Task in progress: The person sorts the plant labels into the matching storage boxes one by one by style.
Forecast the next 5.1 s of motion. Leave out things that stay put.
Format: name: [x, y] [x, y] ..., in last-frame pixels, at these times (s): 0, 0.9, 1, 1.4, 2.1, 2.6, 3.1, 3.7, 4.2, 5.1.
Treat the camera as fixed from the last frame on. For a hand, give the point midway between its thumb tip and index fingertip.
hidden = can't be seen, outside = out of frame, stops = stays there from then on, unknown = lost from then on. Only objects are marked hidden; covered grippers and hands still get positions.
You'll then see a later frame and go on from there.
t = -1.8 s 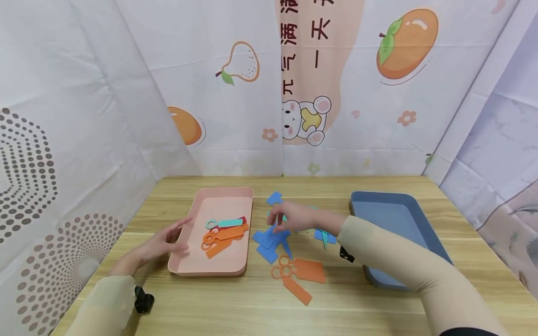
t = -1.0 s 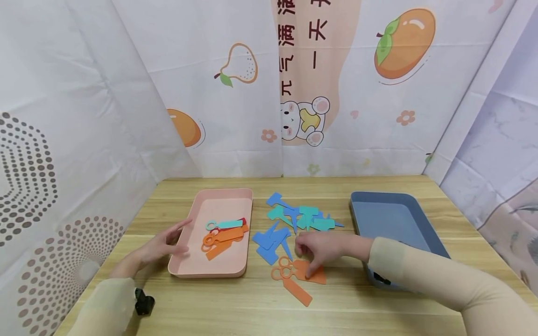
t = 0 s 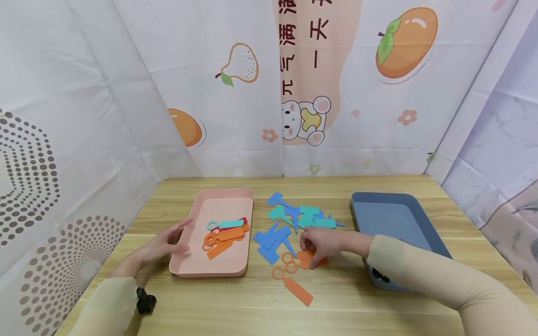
orange ring-top plant label: [306, 261] [310, 271] [310, 271] [310, 271] [310, 266] [301, 245] [279, 222] [239, 206] [224, 218] [228, 226]
right hand: [307, 262] [312, 269] [313, 271] [315, 272] [314, 270] [305, 249] [280, 225] [241, 209] [225, 216] [229, 224]

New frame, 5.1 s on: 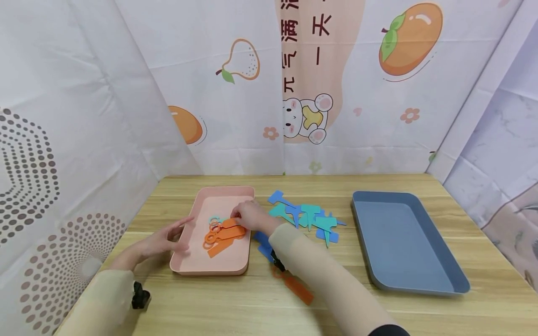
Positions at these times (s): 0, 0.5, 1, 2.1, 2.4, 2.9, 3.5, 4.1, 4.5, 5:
orange ring-top plant label: [307, 258] [307, 258] [307, 258] [307, 258] [307, 258] [308, 261] [309, 260] [301, 245] [290, 226] [264, 208]
right hand: [229, 222] [228, 218] [240, 207] [310, 254] [311, 258] [313, 261] [312, 259] [307, 246] [293, 229] [266, 210]

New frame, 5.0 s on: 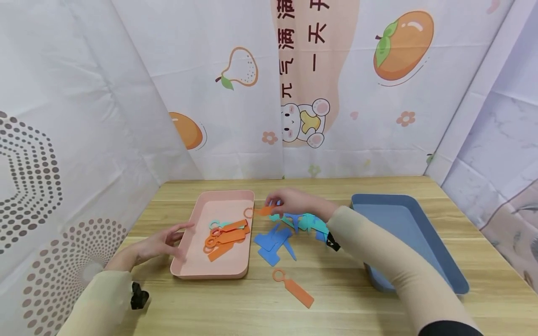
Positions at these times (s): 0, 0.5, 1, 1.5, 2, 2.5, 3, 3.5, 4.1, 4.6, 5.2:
orange ring-top plant label: [263, 211] [233, 216] [226, 225] [224, 230] [228, 228] stops
right hand: [265, 213] [235, 215] [223, 225] [224, 230] [225, 224] [252, 217] [281, 261] [292, 289] [298, 286] [302, 289] [295, 286]

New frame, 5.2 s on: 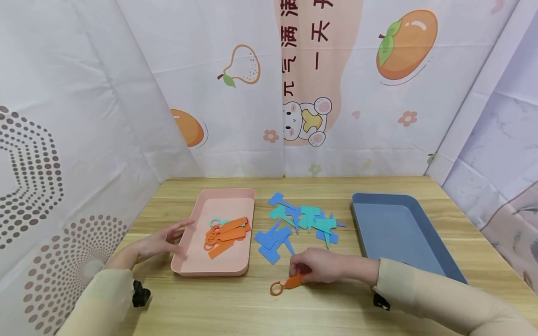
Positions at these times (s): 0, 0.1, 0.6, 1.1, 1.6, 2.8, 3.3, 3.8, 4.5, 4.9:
orange ring-top plant label: [293, 282] [292, 279] [281, 248] [263, 218] [241, 205] [228, 229] stops
right hand: [296, 284] [294, 280] [283, 248] [266, 217] [243, 205] [228, 230] [227, 223] [258, 214] [355, 222] [412, 227]

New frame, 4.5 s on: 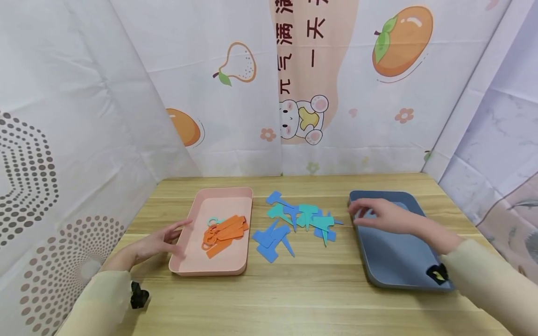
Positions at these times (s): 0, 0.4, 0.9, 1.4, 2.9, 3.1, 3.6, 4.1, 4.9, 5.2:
left hand: [183, 237] [183, 237] [188, 218] [235, 214] [290, 226] [292, 217] [314, 213] [323, 222] [320, 228] [318, 229]
right hand: [351, 220] [408, 224] [431, 227] [431, 233] [426, 229] [422, 228] stops

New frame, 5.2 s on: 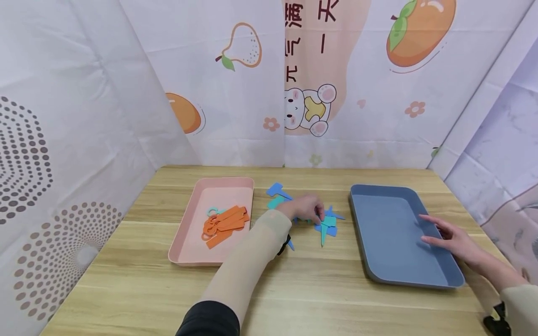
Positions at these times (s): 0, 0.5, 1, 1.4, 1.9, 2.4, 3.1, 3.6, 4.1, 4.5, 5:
teal T-shaped plant label: [306, 220] [307, 221] [308, 222] [311, 218] [320, 216] [340, 213] [378, 226] [378, 240] stops
left hand: [319, 224] [316, 225] [323, 221] [326, 218] [332, 212] [354, 208] [388, 218] [387, 231] [374, 221] [341, 215] [333, 227]

